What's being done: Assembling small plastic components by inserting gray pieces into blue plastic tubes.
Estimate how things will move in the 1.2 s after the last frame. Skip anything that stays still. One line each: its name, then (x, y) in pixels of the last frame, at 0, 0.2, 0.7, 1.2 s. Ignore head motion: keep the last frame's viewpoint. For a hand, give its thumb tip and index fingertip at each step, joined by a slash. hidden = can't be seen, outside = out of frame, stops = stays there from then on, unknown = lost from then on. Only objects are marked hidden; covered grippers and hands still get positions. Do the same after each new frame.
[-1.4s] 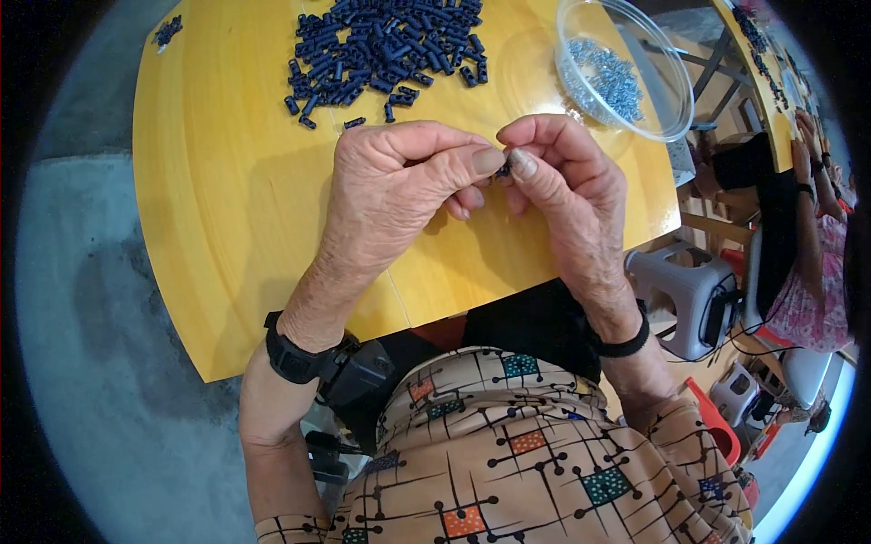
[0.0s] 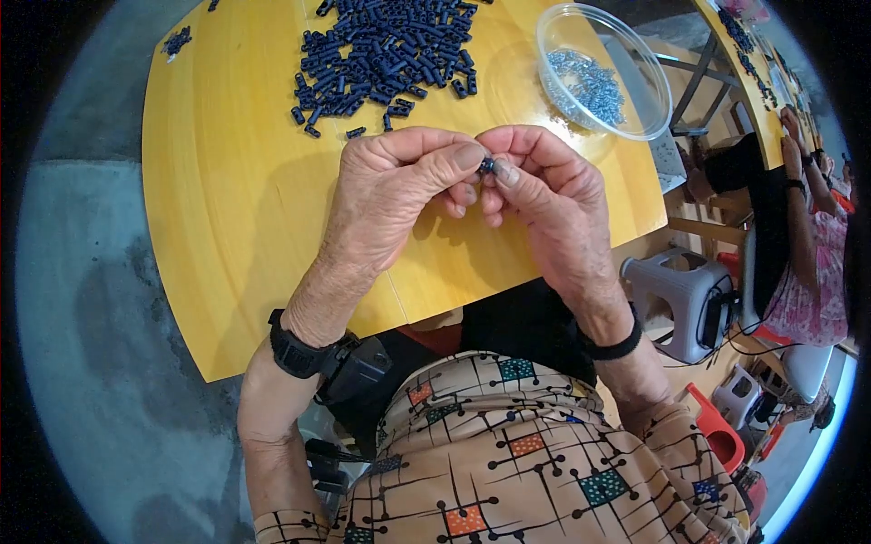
small dark blue plastic tube with gray insert: (486, 166) (480, 162) (499, 174) (392, 247)
left hand: (471, 152)/(480, 153) (472, 152)/(479, 154) (487, 175)/(491, 173) (382, 249)/(394, 244)
right hand: (500, 162)/(483, 143) (493, 159)/(479, 142) (508, 176)/(493, 155) (433, 165)/(417, 136)

